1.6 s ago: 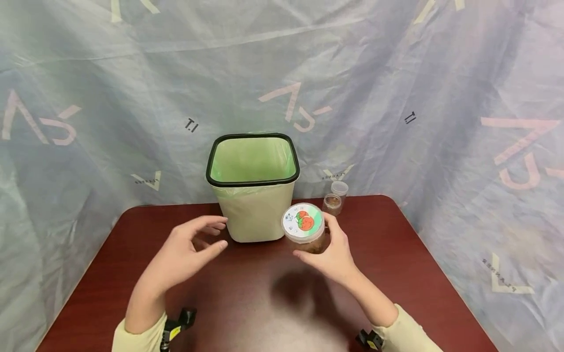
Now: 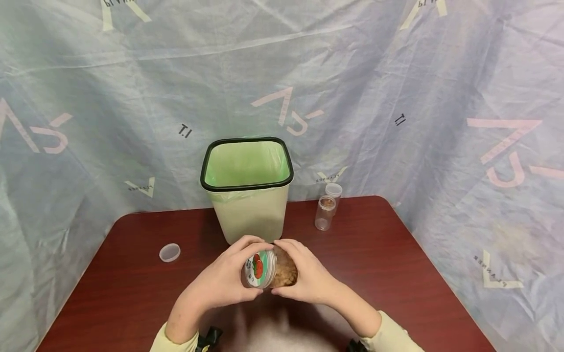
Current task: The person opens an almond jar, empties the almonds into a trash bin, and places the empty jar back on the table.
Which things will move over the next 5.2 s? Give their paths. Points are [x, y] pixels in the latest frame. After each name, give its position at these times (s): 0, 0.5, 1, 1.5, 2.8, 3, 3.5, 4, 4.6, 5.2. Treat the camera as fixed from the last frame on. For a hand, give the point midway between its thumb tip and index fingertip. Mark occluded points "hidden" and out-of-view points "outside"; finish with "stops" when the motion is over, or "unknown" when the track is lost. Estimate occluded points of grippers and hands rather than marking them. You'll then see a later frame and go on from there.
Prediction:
jar lid with fruit label: [259, 268] [258, 269] [257, 266] [258, 260] [256, 258] [255, 260] [252, 264] [254, 260] [251, 263] [249, 262]
left hand: [267, 270] [267, 273] [267, 269] [267, 259] [256, 260] [257, 261] [254, 265] [252, 265] [253, 265] [251, 261]

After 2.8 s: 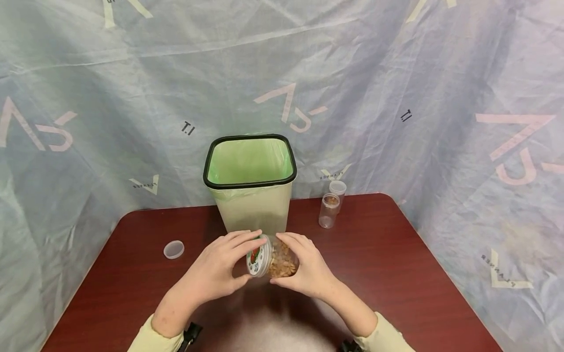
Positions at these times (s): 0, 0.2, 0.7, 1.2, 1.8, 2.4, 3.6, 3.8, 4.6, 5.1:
clear plastic almond jar: [281, 258] [281, 259] [279, 263] [280, 260] [277, 261] [275, 262] [273, 267] stops
jar lid with fruit label: [258, 256] [257, 258] [255, 262] [256, 257] [253, 260] [251, 259] [250, 265] stops
left hand: [259, 258] [259, 258] [257, 263] [255, 263] [256, 263] [254, 258] [251, 264] [249, 261] [252, 267] [252, 268]
right hand: [274, 259] [273, 261] [272, 264] [273, 262] [270, 262] [269, 263] [267, 267] [267, 267] [267, 268] [270, 271]

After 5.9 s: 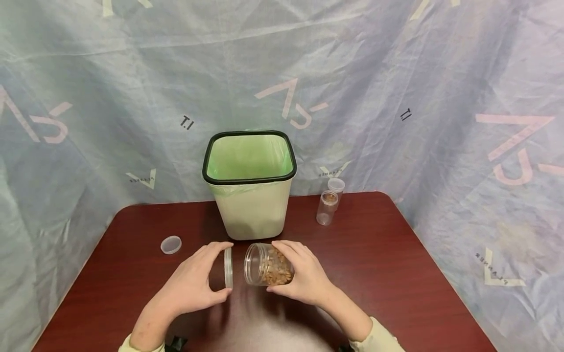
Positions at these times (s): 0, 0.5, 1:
jar lid with fruit label: [228, 268] [212, 266] [191, 266]
left hand: [230, 267] [214, 267] [195, 267]

